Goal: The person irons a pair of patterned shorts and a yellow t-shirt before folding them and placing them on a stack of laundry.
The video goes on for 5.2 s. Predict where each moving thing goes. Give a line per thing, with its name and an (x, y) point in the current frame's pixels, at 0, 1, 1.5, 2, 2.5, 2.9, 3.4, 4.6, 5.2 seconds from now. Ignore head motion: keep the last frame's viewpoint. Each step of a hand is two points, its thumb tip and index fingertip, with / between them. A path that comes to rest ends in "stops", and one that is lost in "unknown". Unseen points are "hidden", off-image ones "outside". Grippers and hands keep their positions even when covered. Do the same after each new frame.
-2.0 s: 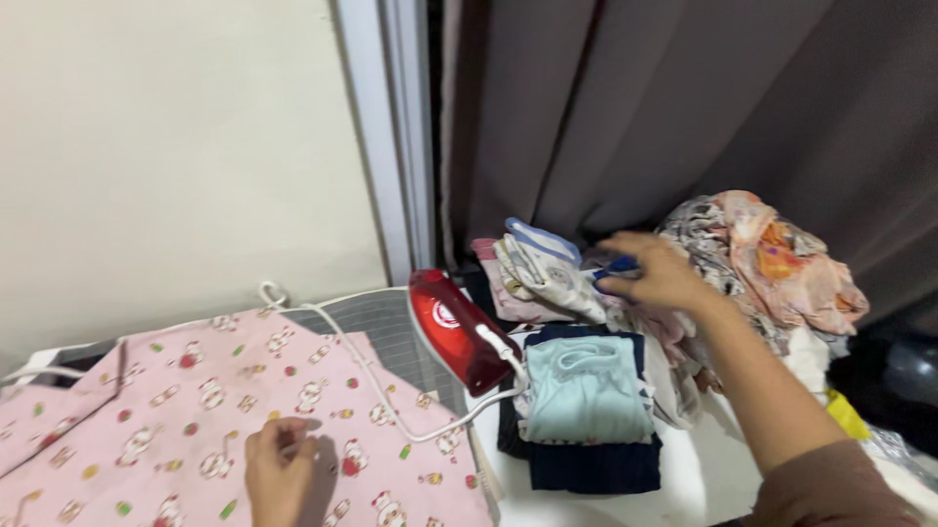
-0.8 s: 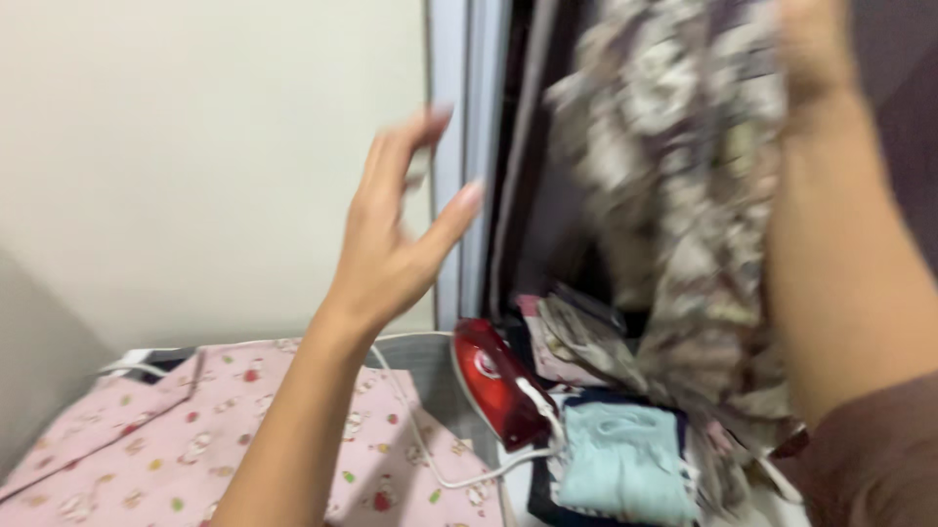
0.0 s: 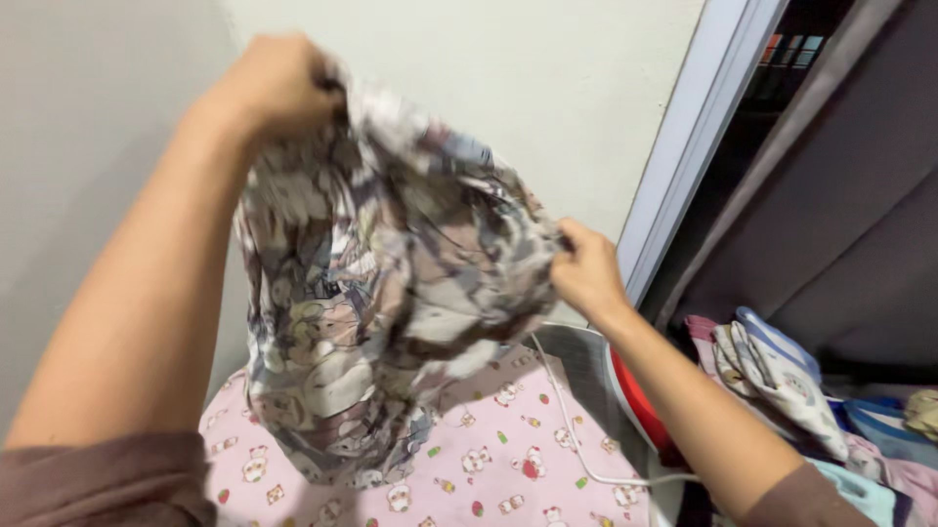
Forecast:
bear-patterned shorts: (381, 278) (390, 407) (405, 409) (404, 406) (400, 397) (377, 385) (385, 377) (345, 404) (350, 405)
red clothes iron: (639, 403) (639, 403) (641, 364) (599, 374) (490, 356) (408, 448) (369, 445) (478, 355) (429, 383)
left hand: (345, 93)/(342, 85) (259, 459)/(233, 454) (262, 474)/(235, 441) (251, 438)/(242, 451) (252, 443)/(240, 437) (233, 450)/(214, 435) (231, 424)/(219, 432) (187, 479)/(183, 442) (206, 480)/(159, 451)
right hand: (559, 256)/(544, 238) (559, 515)/(552, 468) (631, 387)/(646, 372) (592, 356)/(616, 351) (475, 333)/(515, 333) (422, 468)/(444, 443) (354, 461)/(398, 447) (460, 330)/(503, 326) (413, 372)/(459, 360)

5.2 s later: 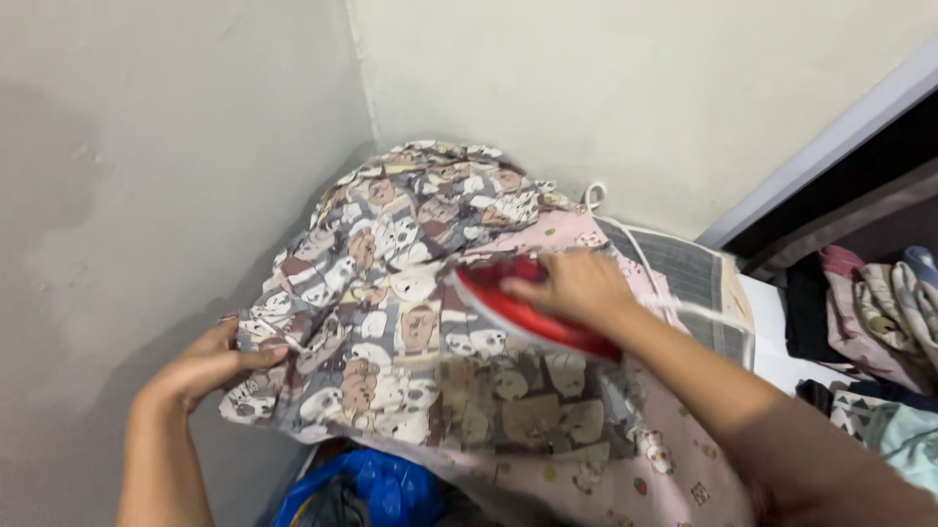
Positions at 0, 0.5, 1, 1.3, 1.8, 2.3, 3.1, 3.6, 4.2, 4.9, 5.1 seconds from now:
bear-patterned shorts: (418, 307) (411, 306) (410, 291) (407, 308) (437, 313) (480, 354) (397, 344) (207, 466) (210, 450) (460, 335) (470, 334)
red clothes iron: (535, 307) (533, 418) (389, 375) (564, 337) (740, 331) (752, 339) stops
left hand: (277, 356)/(230, 320) (241, 342)/(227, 329) (234, 332)/(228, 340) (234, 320)/(262, 334) (275, 309)/(290, 250) (410, 395)/(417, 377) (235, 256)/(239, 244) outside outside (344, 178)/(324, 176) (429, 330)/(442, 285)
right hand: (503, 288)/(550, 282) (533, 440)/(558, 409) (354, 382)/(401, 352) (532, 302)/(564, 306) (724, 273)/(769, 285) (462, 317)/(413, 271) (452, 308)/(451, 285) (387, 419)/(363, 361) (441, 365)/(426, 334) (624, 311)/(623, 294) (599, 431)/(601, 398)

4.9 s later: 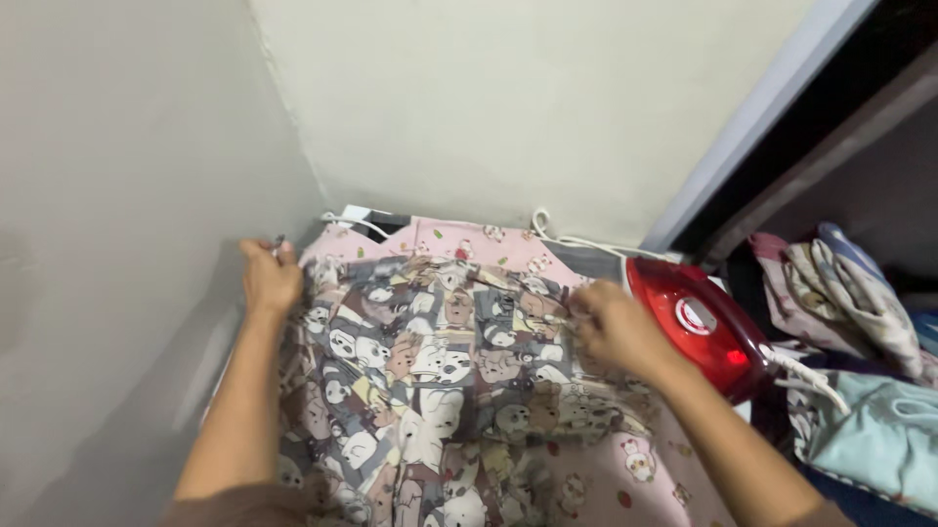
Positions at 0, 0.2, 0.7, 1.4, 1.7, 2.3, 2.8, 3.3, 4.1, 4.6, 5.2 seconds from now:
bear-patterned shorts: (432, 381) (441, 378) (425, 382) (435, 380) (447, 384) (455, 387) (449, 398) (473, 379) (429, 333) (455, 364) (436, 329)
red clothes iron: (699, 326) (699, 326) (699, 326) (687, 324) (671, 297) (719, 297) (670, 299) (676, 383) (621, 386) (628, 356) (617, 398)
left hand: (289, 248)/(269, 250) (400, 383)/(405, 336) outside (605, 402)/(603, 394) (582, 382)/(574, 377) (588, 399)/(589, 391) (669, 509)/(677, 478) (500, 281)/(504, 276) (615, 272)/(604, 264) (533, 247)/(532, 241) (599, 289)/(602, 287)
right hand: (582, 325)/(578, 309) (584, 447)/(578, 413) (595, 378)/(585, 375) (673, 293)/(682, 277) (665, 276)/(665, 247) (641, 300)/(632, 289) (647, 269)/(670, 257) (640, 380)/(638, 359) (590, 399)/(620, 388) (598, 352)/(601, 342) (589, 415)/(594, 388)

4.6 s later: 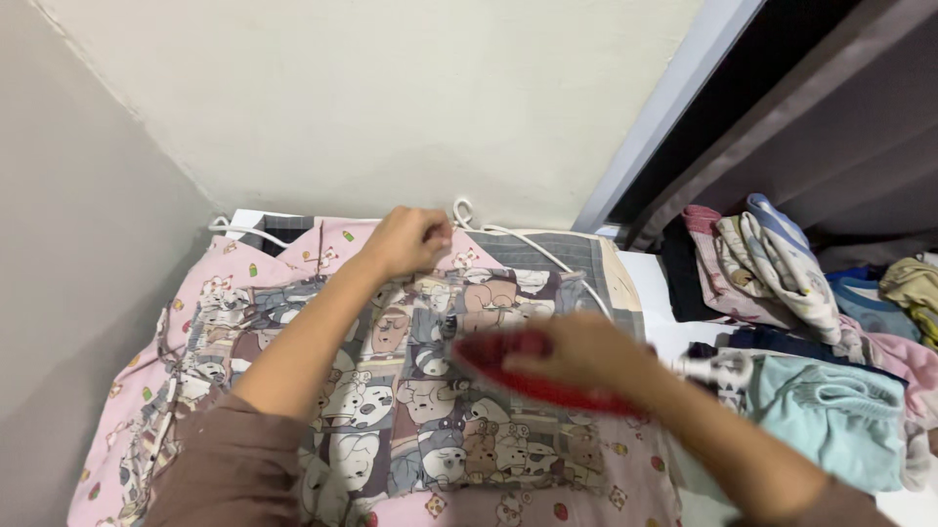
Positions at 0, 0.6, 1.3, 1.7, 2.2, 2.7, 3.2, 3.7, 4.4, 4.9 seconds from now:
bear-patterned shorts: (366, 388) (347, 346) (380, 383) (363, 385) (346, 403) (314, 409) (322, 412) (316, 385) (307, 399) (278, 431)
red clothes iron: (542, 372) (532, 422) (553, 298) (486, 395) (397, 359) (277, 310) (249, 333) (403, 446) (576, 320) (699, 466)
left hand: (445, 244)/(444, 237) (524, 279)/(527, 276) (452, 247)/(444, 237) (334, 262)/(326, 261) (216, 369)/(159, 356) (170, 355)/(123, 335) (182, 405)/(141, 396) (149, 405)/(137, 378) (115, 371)/(127, 349) (267, 259)/(314, 166)
right hand: (512, 370)/(518, 351) (503, 444)/(512, 406) (513, 273)/(545, 266) (464, 416)/(483, 384) (382, 369)/(389, 356) (270, 289)/(314, 260) (244, 311)/(289, 268) (403, 452)/(436, 405) (547, 265)/(587, 259) (526, 231)/(534, 131)

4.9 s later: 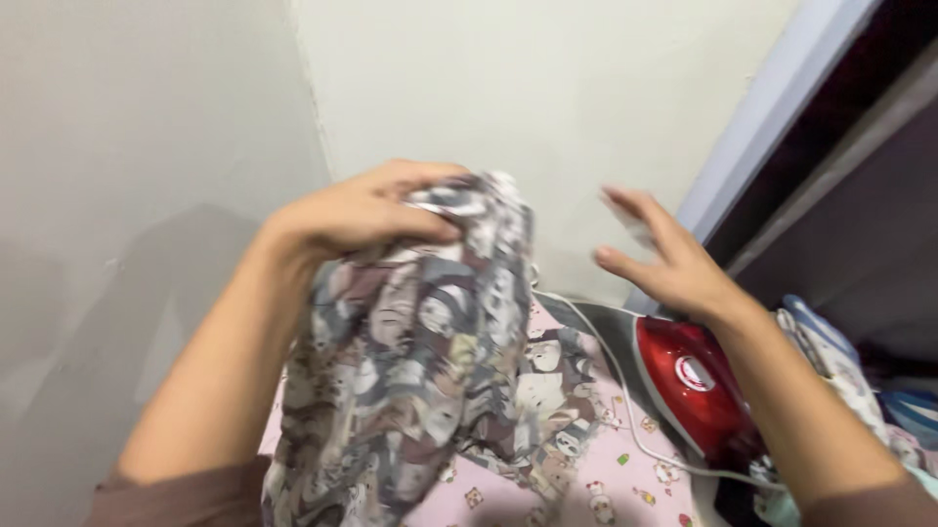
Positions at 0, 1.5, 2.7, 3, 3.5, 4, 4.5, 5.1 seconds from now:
bear-patterned shorts: (418, 351) (539, 237) (492, 239) (467, 247) (452, 332) (434, 346) (422, 325) (438, 330)
left hand: (446, 234)/(480, 189) (468, 292)/(433, 296) (347, 237)/(346, 212) (356, 195)/(346, 188) (331, 358)/(340, 343) (334, 447)/(346, 424) (369, 402)/(349, 415) (347, 354)/(356, 350)
right hand: (600, 264)/(613, 199) outside (645, 54)/(632, 56) (619, 58)/(597, 34) (601, 415)/(570, 403) (467, 270)/(454, 260) (450, 413)/(439, 345) (534, 383)/(485, 347)

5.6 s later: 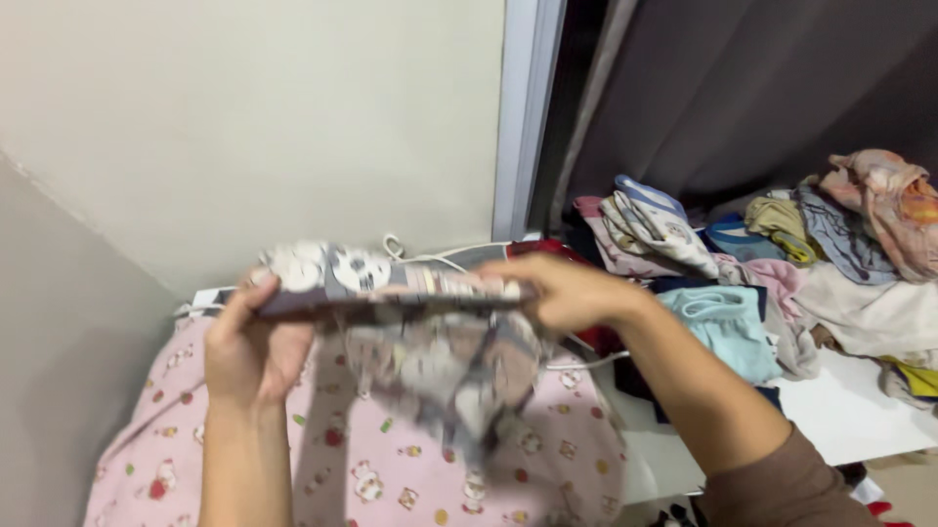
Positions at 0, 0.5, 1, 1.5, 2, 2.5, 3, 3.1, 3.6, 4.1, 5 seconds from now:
bear-patterned shorts: (418, 329) (485, 379) (530, 399) (644, 420) outside outside (887, 237) (844, 252) (839, 260) (834, 263) (841, 189)
pile of mixed unfolded clothes: (872, 263) (872, 263) (872, 263) (872, 263) (905, 256) (917, 248) outside outside outside outside (935, 293)
left hand: (262, 280)/(282, 262) (343, 462)/(345, 455) (447, 446)/(456, 425) (544, 440)/(532, 370) (875, 409)/(776, 296) outside (851, 256)/(828, 237) (817, 290)/(797, 286) (788, 301)/(777, 293) (793, 356)/(780, 331) (773, 290)/(733, 284)
right hand: (530, 319)/(458, 288) (565, 442)/(524, 429) (624, 434)/(583, 423) (801, 367)/(783, 335) (865, 325)/(859, 259) (917, 281)/(929, 255) outside outside outside/(935, 272) outside/(909, 269) (932, 133)/(903, 140)

